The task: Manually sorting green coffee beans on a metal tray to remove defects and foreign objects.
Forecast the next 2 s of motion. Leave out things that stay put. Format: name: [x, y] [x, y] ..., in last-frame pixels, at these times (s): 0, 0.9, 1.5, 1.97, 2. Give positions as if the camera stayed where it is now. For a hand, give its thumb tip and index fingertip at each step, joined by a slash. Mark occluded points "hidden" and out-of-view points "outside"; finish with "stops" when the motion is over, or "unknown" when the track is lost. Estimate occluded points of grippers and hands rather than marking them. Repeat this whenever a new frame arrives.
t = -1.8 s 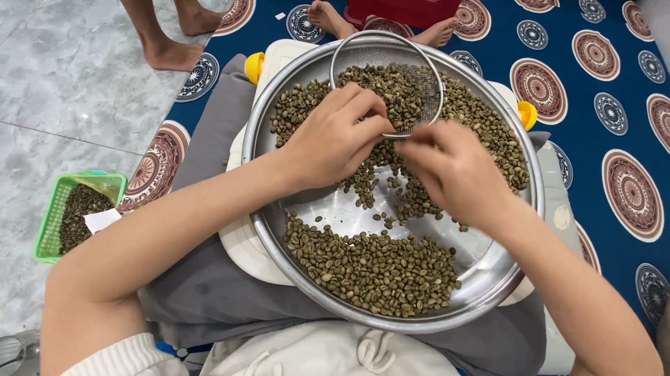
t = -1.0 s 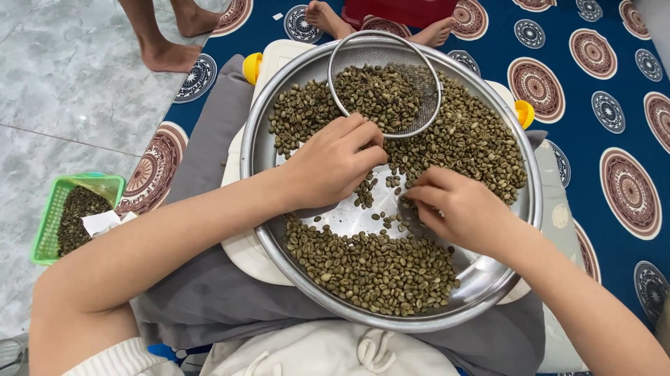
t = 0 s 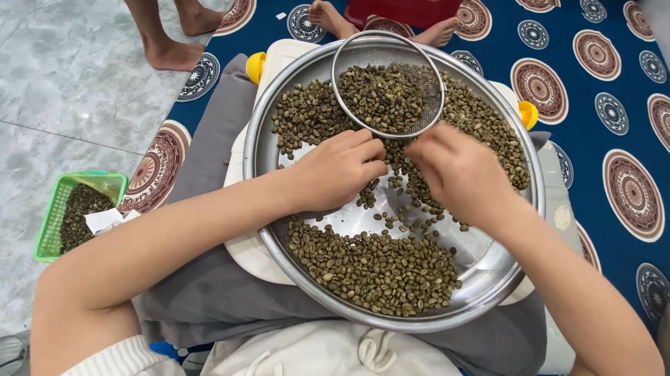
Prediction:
left hand: [377, 164]/[376, 169] [390, 114]/[401, 117] [386, 160]/[388, 158] [372, 166]/[377, 158] [371, 166]/[377, 158]
right hand: [418, 155]/[412, 153] [408, 182]/[416, 181] [413, 188]/[404, 182] [423, 163]/[416, 156] [425, 153]/[418, 145]

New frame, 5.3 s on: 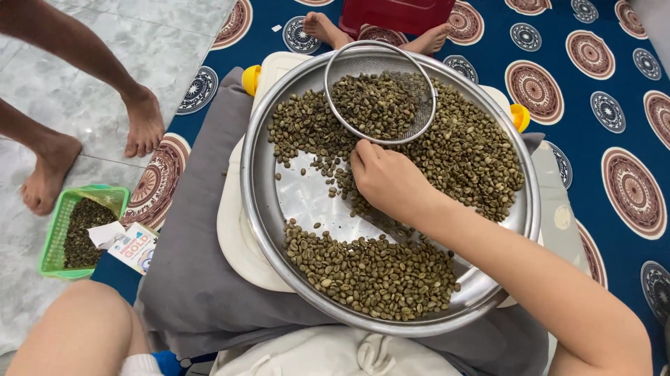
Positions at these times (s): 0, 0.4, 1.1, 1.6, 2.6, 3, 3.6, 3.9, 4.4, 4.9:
right hand: [362, 160]/[359, 156] [416, 169]/[401, 172] [413, 175]/[411, 169] [415, 173]/[413, 175] [425, 176]/[419, 170] [419, 173]/[416, 172] [420, 186]/[409, 177] [413, 193]/[413, 186] [429, 193]/[416, 189] [429, 178]/[425, 179]

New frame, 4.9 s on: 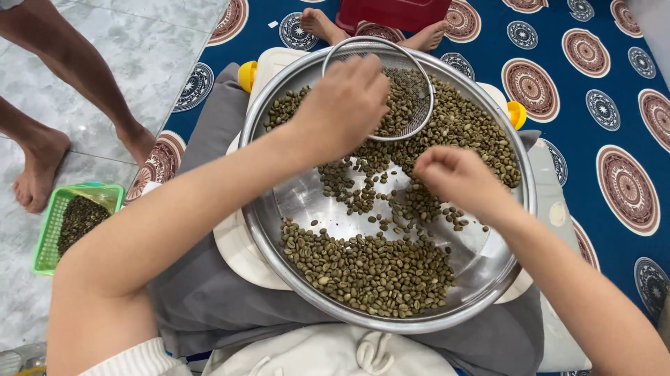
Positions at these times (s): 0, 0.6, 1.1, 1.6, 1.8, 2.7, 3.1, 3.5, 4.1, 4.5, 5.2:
left hand: [382, 98]/[371, 92] [369, 140]/[383, 143] [365, 159]/[377, 163] [359, 171]/[361, 176] [357, 168]/[360, 169] [321, 176]/[328, 181] [323, 193]/[324, 192] [323, 188]/[322, 185] [315, 187]/[317, 185] [321, 193]/[322, 187] [314, 154]/[317, 167]
right hand: [425, 177]/[420, 177] [415, 198]/[410, 192] [433, 158]/[414, 161] [398, 177]/[398, 169] [404, 169]/[402, 169] [362, 196]/[358, 191] [356, 200]/[356, 198] [368, 183]/[350, 187] [352, 190]/[355, 187] [352, 180]/[350, 178] [365, 183]/[362, 184]

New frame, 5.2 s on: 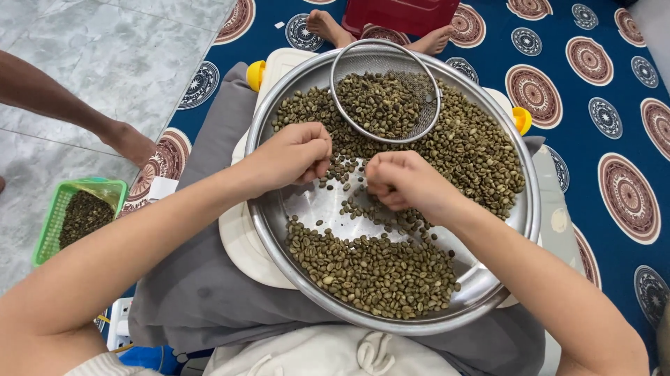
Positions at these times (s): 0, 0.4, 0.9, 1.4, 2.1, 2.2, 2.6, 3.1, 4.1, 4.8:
small bunch of coffee beans: hidden hidden hidden hidden [409, 144] [419, 113] [414, 79] hidden hidden hidden
left hand: [325, 151]/[327, 165] [328, 173]/[332, 173] [336, 176]/[330, 171] [325, 167]/[334, 168] [344, 148]/[340, 148] [354, 119]/[352, 121] [380, 86]/[390, 79] [351, 163]/[353, 164] [362, 166]/[365, 160] [357, 188]/[358, 185]
right hand: [373, 182]/[371, 183] [362, 180]/[352, 175] [357, 186]/[357, 182] [368, 195]/[360, 189] [407, 125]/[391, 133] [415, 92]/[398, 104] [412, 84]/[403, 66] [375, 168]/[372, 166] [376, 159]/[370, 157] [387, 184]/[384, 181]

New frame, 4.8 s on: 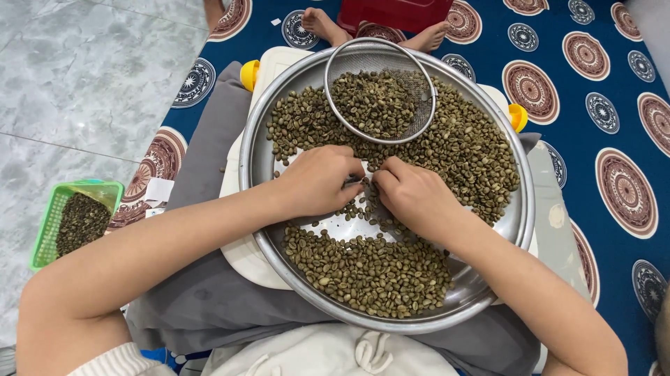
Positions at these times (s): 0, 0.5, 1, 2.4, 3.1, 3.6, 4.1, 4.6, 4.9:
left hand: [354, 187]/[356, 183] [361, 176]/[357, 178] [352, 169]/[355, 182] [363, 164]/[361, 162] [356, 166]/[365, 163] [359, 171]/[357, 167] [353, 162]/[354, 169] [359, 164]/[364, 162] [370, 178]/[374, 176]
right hand: [385, 182]/[382, 179] [397, 185]/[399, 183] [396, 177]/[388, 172] [385, 174]/[379, 167] [407, 163]/[396, 158] [386, 182]/[385, 176] [405, 168]/[398, 165] [398, 171]/[394, 168] [394, 174]/[397, 173]

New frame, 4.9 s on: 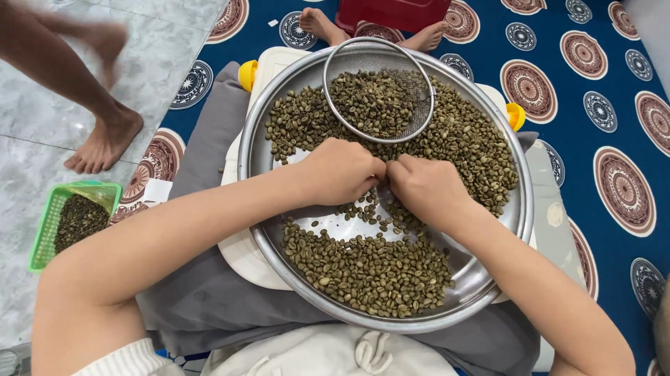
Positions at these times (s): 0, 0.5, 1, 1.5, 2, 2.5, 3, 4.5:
left hand: [368, 178]/[372, 175] [369, 168]/[371, 172] [356, 186]/[358, 186] [365, 177]/[358, 175] [338, 144]/[339, 160] [330, 199]/[339, 201] [340, 204]/[341, 206] [324, 185]/[321, 178]
right hand: [392, 173]/[395, 172] [408, 177]/[395, 173] [402, 179]/[395, 177] [401, 189]/[390, 182] [399, 187]/[391, 187] [367, 181]/[360, 176] [364, 187]/[363, 182] [397, 123]/[383, 140]

